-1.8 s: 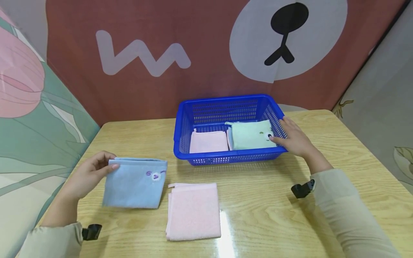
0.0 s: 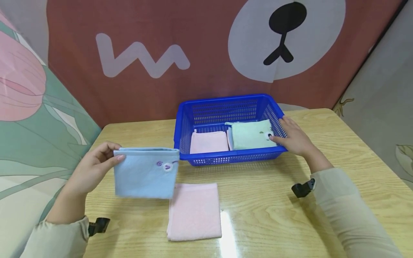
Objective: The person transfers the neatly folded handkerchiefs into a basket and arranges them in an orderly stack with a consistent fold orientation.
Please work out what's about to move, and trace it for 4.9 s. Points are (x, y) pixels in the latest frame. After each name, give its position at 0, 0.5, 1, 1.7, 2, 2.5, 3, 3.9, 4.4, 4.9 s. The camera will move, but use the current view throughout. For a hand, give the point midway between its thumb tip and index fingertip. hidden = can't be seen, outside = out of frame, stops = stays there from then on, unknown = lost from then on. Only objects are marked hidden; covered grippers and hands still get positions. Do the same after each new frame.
folded light blue handkerchief with bear embroidery: (146, 173) (153, 169) (158, 164) (162, 157) (165, 153) (168, 146) (173, 140) (184, 129) (189, 123) (196, 120)
left hand: (124, 155) (128, 149) (134, 145) (137, 137) (138, 133) (140, 126) (146, 121) (157, 111) (161, 105) (170, 102)

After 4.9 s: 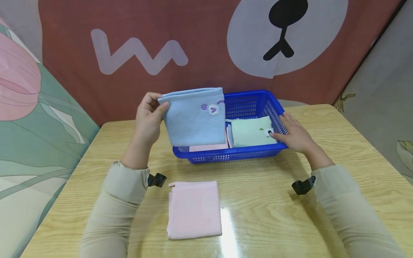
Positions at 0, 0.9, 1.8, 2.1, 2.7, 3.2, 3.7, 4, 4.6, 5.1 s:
folded light blue handkerchief with bear embroidery: (195, 118) (203, 121) (207, 126) (208, 128) (209, 129) (209, 131) (210, 132) stops
left hand: (168, 100) (179, 105) (185, 111) (188, 113) (191, 116) (192, 119) (194, 120) (195, 120) (197, 121) (199, 119)

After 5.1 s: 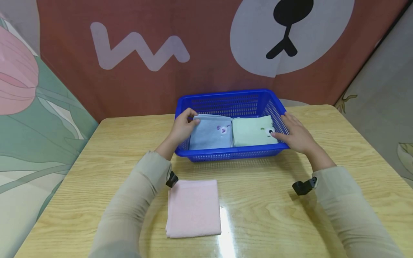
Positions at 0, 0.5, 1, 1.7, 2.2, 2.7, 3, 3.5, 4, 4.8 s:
left hand: (200, 118) (202, 118) (204, 119) (201, 119) (199, 121) (198, 120) (198, 117) (201, 117) (198, 122) (198, 136)

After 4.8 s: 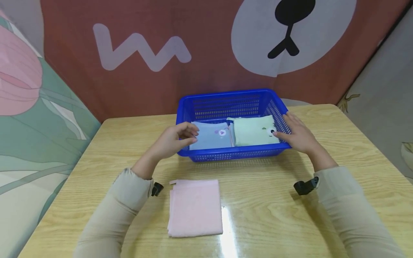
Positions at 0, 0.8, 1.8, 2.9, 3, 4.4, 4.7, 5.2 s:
left hand: (200, 136) (199, 160) (192, 179) (187, 186) (187, 186) (187, 187) (189, 185) (193, 180)

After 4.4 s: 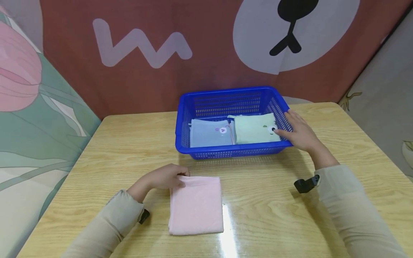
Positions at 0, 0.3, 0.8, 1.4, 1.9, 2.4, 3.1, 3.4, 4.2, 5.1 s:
folded pink handkerchief: (196, 205) (197, 205) (202, 202) (206, 193) (210, 183) (215, 168) (216, 148) (219, 141) (213, 124) (208, 116)
left hand: (187, 185) (190, 183) (194, 178) (195, 172) (197, 164) (196, 151) (193, 132) (195, 124) (190, 107) (190, 100)

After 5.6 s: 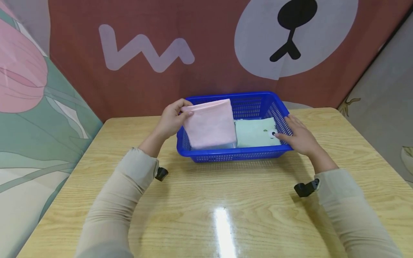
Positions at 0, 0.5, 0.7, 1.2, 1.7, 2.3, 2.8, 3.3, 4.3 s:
folded pink handkerchief: (210, 125) (210, 131) (211, 132) (213, 134) (214, 132) (213, 132) (213, 133) stops
left hand: (195, 110) (199, 117) (200, 119) (203, 120) stops

